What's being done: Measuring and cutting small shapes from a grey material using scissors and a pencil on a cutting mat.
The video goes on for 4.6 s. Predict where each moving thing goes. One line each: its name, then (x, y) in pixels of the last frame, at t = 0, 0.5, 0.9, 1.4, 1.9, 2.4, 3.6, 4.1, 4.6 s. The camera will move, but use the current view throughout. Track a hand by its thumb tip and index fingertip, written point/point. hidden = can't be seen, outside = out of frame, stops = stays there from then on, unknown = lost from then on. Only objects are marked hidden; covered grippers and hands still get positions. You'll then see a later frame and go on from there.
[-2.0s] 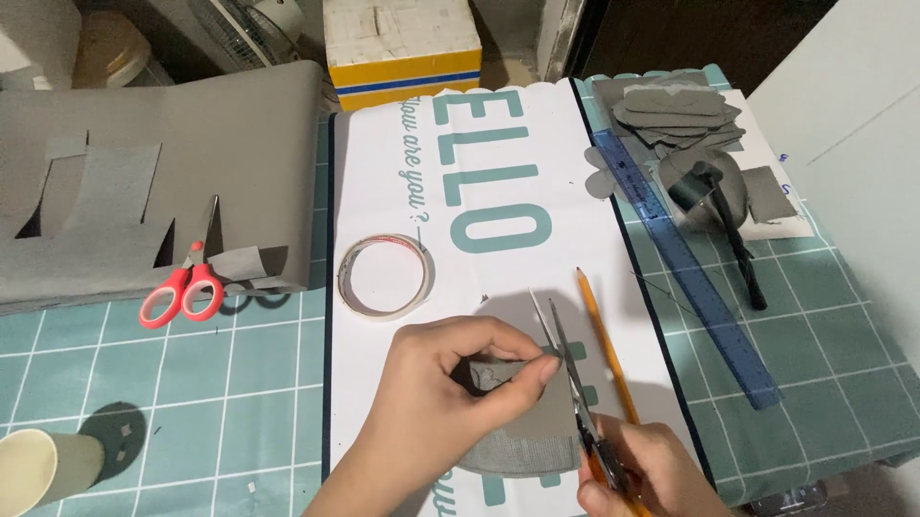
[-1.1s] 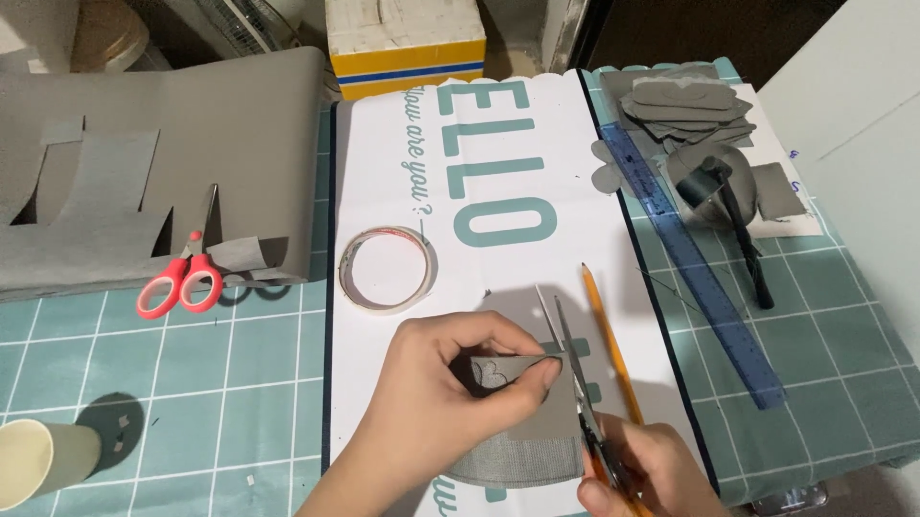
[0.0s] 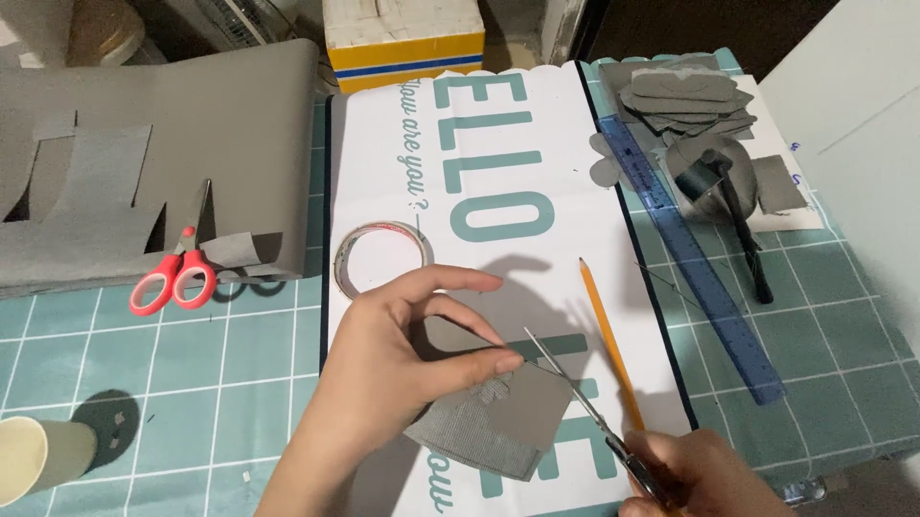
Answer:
orange-handled scissors: (608, 435) (607, 443) (613, 364) (610, 351) (608, 370) (603, 442) (598, 440) (638, 371) (623, 345)
grey pouch piece with clover shape: (492, 405) (486, 408) (497, 395) (500, 383) (529, 419) (517, 433) (511, 425) (530, 402) (558, 441)
left hand: (515, 360)/(498, 290) (514, 366)/(501, 306) (515, 359)/(505, 309) (516, 335)/(508, 309) (544, 385)/(539, 381) (543, 373)/(524, 372) (538, 364)/(520, 366) (535, 375)/(535, 348) (542, 349)/(550, 361)
right hand: (609, 478)/(628, 485) (615, 508)/(620, 495) (628, 431)/(619, 470) (578, 419)/(594, 414) (582, 432)/(576, 407) (597, 466)/(611, 482) (620, 461)/(634, 467) (658, 418)/(648, 466) (590, 421)/(616, 405)

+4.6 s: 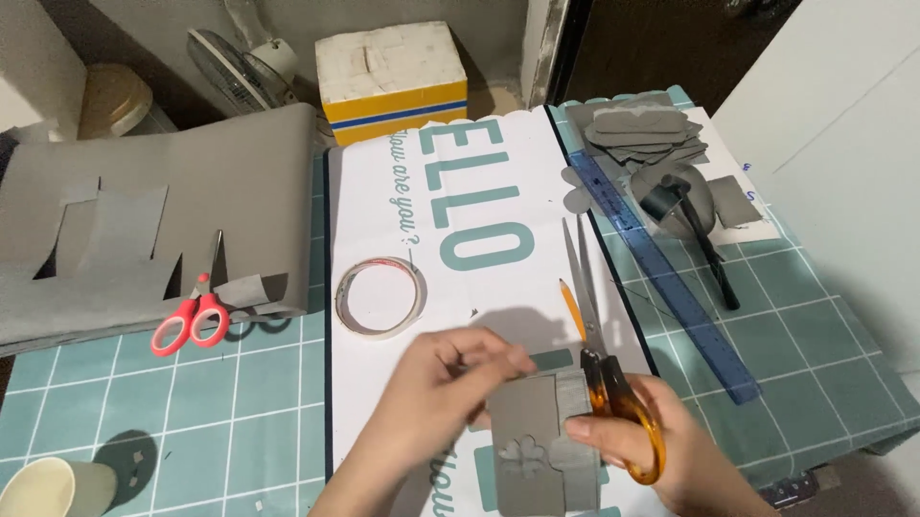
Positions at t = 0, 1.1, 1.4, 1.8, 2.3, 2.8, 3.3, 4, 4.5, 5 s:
orange-handled scissors: (597, 352) (605, 393) (603, 395) (710, 356) (759, 361) (761, 362) (757, 363) (715, 375) (709, 381) (725, 356)
grey pouch piece with clover shape: (543, 444) (525, 461) stops
left hand: (516, 354)/(525, 365) (561, 422)/(551, 378) (552, 386)/(558, 386) (470, 325)/(473, 323) (550, 384)/(540, 324) (278, 490)/(310, 430) (533, 378)/(528, 307) (317, 512)/(283, 435) (214, 504)/(196, 429) (429, 468)/(424, 400)
right hand: (571, 423)/(596, 409) (646, 440)/(654, 388) (652, 436)/(663, 402) (707, 404)/(747, 386) (741, 418)/(778, 401) (754, 424)/(768, 390) (742, 420)/(773, 397) (708, 432)/(736, 422) (703, 431)/(724, 423) (711, 393)/(745, 383)

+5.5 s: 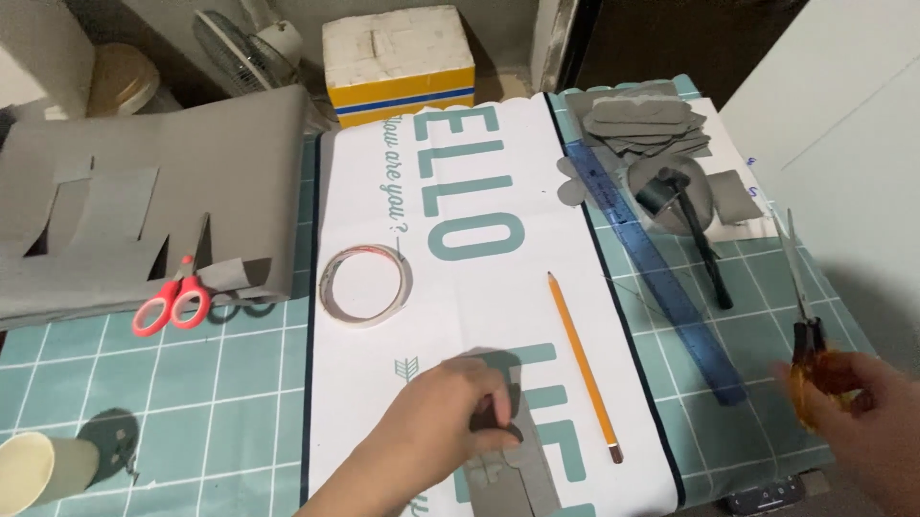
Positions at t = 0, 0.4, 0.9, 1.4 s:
orange-handled scissors: (806, 325) (816, 323) (777, 329) (759, 324)
grey pouch piece with clover shape: (510, 462) (504, 428) (485, 377) (486, 334)
left hand: (510, 449)/(498, 422) (495, 463)/(511, 373) (473, 357)/(458, 342) (432, 337)/(458, 309)
right hand: (777, 367)/(806, 365) (825, 364)/(844, 370) (781, 375)/(813, 377) (592, 351)/(604, 315)

